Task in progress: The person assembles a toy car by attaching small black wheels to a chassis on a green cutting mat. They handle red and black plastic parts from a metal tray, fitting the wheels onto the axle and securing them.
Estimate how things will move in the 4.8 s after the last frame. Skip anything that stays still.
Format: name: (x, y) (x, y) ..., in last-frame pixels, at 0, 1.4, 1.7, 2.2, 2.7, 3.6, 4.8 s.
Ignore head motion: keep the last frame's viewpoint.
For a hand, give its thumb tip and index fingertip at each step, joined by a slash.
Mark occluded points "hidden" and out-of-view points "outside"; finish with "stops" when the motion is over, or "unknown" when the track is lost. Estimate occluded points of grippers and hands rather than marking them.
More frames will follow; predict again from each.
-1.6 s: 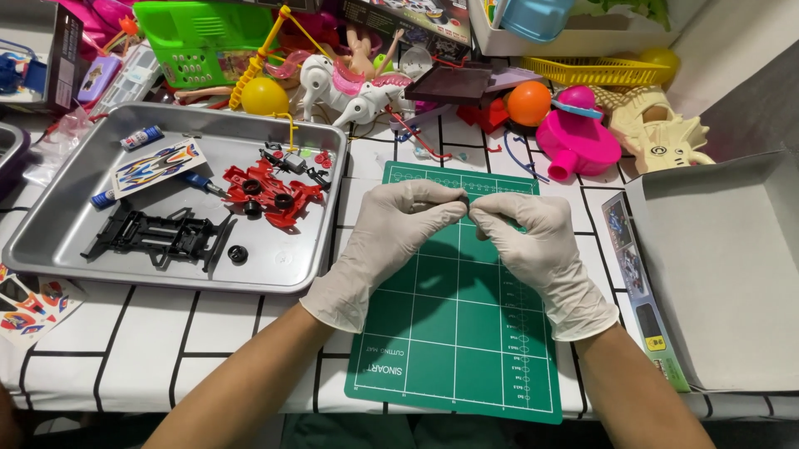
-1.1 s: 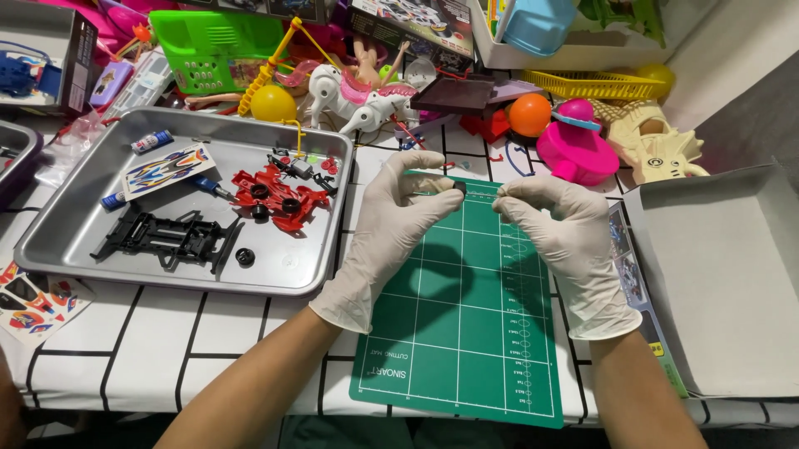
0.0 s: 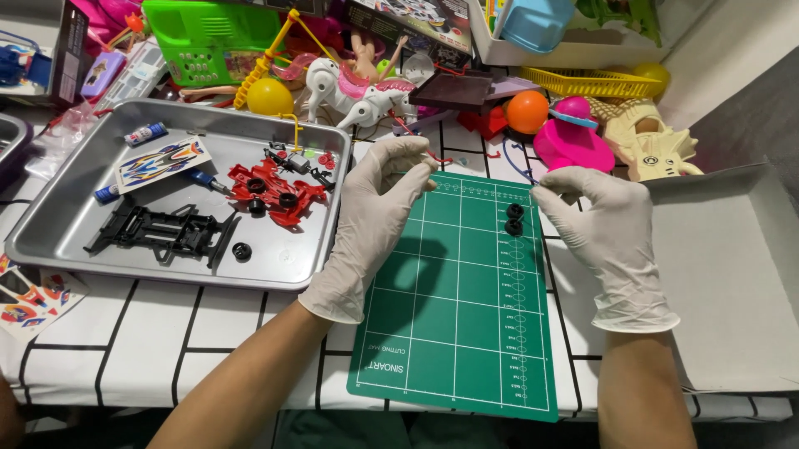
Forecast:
black toy car chassis: (162, 233) (175, 242) (214, 204) (433, 274) (431, 264) stops
left hand: (430, 164)/(426, 146) (156, 238)/(164, 214) (184, 181)/(194, 175) (431, 240)/(443, 239) (357, 166)/(369, 148) (297, 186)/(300, 166) (295, 187)/(294, 150)
right hand: (535, 189)/(538, 179) (471, 230)/(462, 226) (476, 228)/(471, 215) (469, 241)/(475, 212) (448, 259)/(437, 240) (447, 254)/(439, 237) (452, 248)/(445, 232)

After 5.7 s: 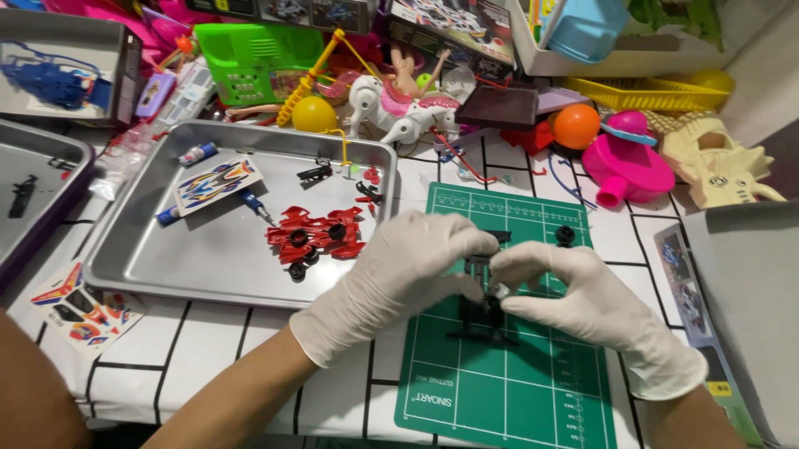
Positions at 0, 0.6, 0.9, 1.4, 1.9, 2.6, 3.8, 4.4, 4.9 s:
small silver motor with blue end: (497, 291) (532, 307) (532, 308) (536, 310) (538, 309) (548, 313) stops
left hand: (481, 296)/(493, 246) (334, 171)/(338, 166) (337, 170)/(335, 164) (320, 176)/(313, 158) (270, 163)/(291, 152) (520, 311)/(518, 308) (354, 169)/(343, 149) (349, 152)/(343, 141) (521, 317)/(505, 320)
right hand: (501, 311)/(486, 267) (527, 329)/(524, 312) (526, 332)/(525, 311) (531, 330)/(526, 309) (534, 327)/(531, 308) (547, 327)/(538, 287) (537, 335)/(527, 296) (540, 330)/(527, 294) (549, 332)/(536, 296)

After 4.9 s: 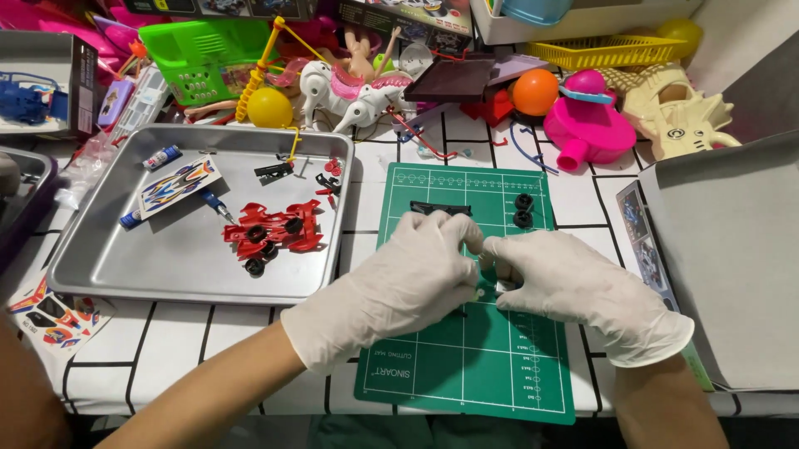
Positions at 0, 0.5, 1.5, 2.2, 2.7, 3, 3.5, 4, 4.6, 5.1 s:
small silver motor with blue end: (504, 286) (505, 286) (502, 273) (493, 235) (485, 234) (481, 232) (480, 230) (476, 231) (478, 239) (475, 249)
left hand: (470, 288)/(454, 293) (476, 295)/(464, 290) (465, 263)/(476, 250) (451, 244)/(461, 222) (450, 244)/(457, 218) (451, 240)/(458, 215) (446, 241)/(457, 223) (449, 243)/(454, 226) (449, 244)/(454, 231) (461, 259)/(460, 238)
right hand: (503, 301)/(491, 267) (501, 303)/(511, 287) (501, 287)/(502, 270) (484, 251)/(473, 221) (475, 256)/(479, 217) (469, 254)/(474, 221) (471, 250)/(482, 220) (467, 249)/(471, 223) (465, 253)/(472, 221) (459, 257)/(462, 238)

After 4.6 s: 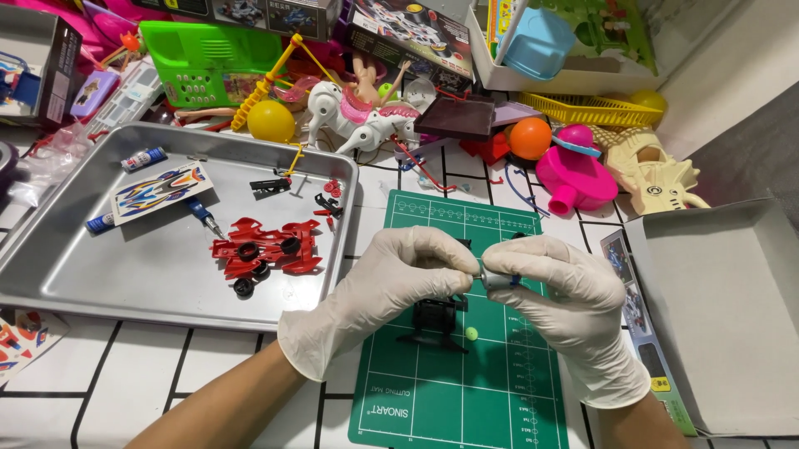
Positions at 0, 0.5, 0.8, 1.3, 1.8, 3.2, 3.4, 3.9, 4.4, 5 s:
small silver motor with blue end: (499, 279) (496, 289) (492, 289) (491, 292) (491, 295) (478, 271) (484, 253) (481, 264) (476, 245) (478, 250)
left hand: (468, 282)/(474, 268) (478, 297)/(476, 276) (468, 298)/(461, 283) (469, 303)/(463, 289) (467, 308)/(461, 294) (463, 277)/(466, 272) (463, 258)/(469, 248) (465, 267)/(464, 262) (462, 240)/(463, 234) (464, 245)/(462, 237)
right hand: (483, 292)/(495, 261) (478, 295)/(484, 276) (485, 297)/(487, 271) (479, 297)/(483, 276) (478, 298)/(478, 283) (465, 284)/(460, 272) (473, 260)/(466, 252) (466, 275)/(462, 261) (464, 257)/(460, 238) (463, 262)/(464, 235)

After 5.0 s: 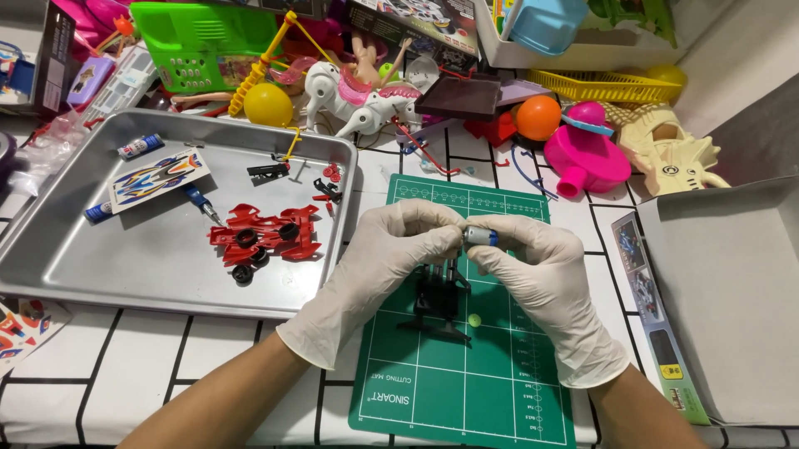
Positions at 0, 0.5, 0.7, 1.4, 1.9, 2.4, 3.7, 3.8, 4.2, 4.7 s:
small silver motor with blue end: (481, 236) (479, 241) (485, 235) (485, 241) (485, 241) (486, 235) (479, 253) (479, 253) (486, 238) (477, 248)
left hand: (465, 230)/(463, 222) (468, 250)/(465, 237) (464, 233)/(465, 221) (466, 247)/(469, 235) (468, 249)/(466, 233) (466, 239)/(468, 226) (465, 262)/(465, 250) (465, 258)/(466, 248) (477, 245)/(476, 233) (468, 258)/(460, 243)
right hand: (464, 248)/(466, 220) (465, 247)/(458, 242) (473, 245)/(466, 228) (465, 250)/(460, 245) (470, 248)/(463, 239) (470, 242)/(463, 236) (459, 256)/(454, 248) (461, 257)/(453, 249) (474, 236)/(458, 233) (465, 253)/(454, 250)

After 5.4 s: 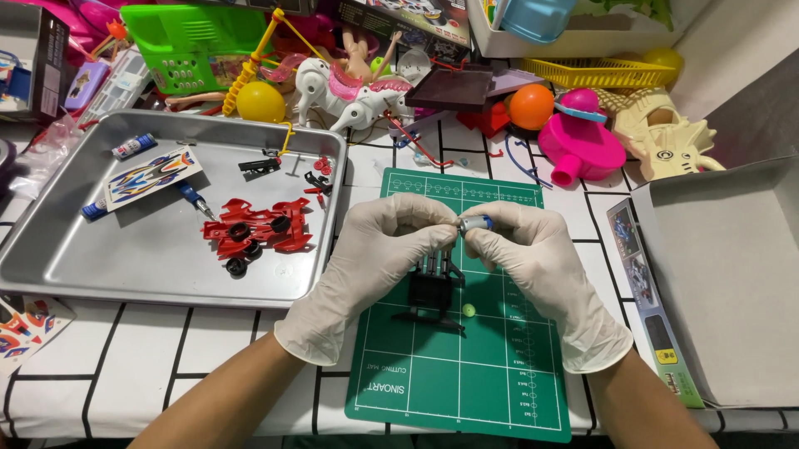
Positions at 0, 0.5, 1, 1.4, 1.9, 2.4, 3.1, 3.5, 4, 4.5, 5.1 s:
small silver motor with blue end: (476, 223) (477, 224) (475, 236) (490, 263) (495, 274) (495, 278) (495, 278) (495, 278) (489, 280) stops
small lime green gear: (468, 309) (468, 309) (468, 309) (468, 309) (468, 309) hidden hidden hidden (445, 275) hidden hidden
left hand: (460, 232)/(460, 214) (461, 232)/(460, 218) (461, 237)/(463, 222) (454, 229)/(459, 217) (398, 172)/(400, 165) (474, 317)/(478, 297) (461, 285)/(466, 285) (438, 278)/(447, 280) (434, 277)/(459, 271) (439, 283)/(456, 278) (444, 278)/(449, 278)
right hand: (465, 234)/(454, 223) (465, 239)/(456, 220) (470, 244)/(460, 217) (486, 274)/(471, 257) (502, 282)/(489, 269) (549, 211)/(546, 194) (525, 227)/(523, 215) (520, 224)/(506, 226) (494, 297)/(478, 286) (492, 298)/(478, 292) (496, 296)/(483, 284)

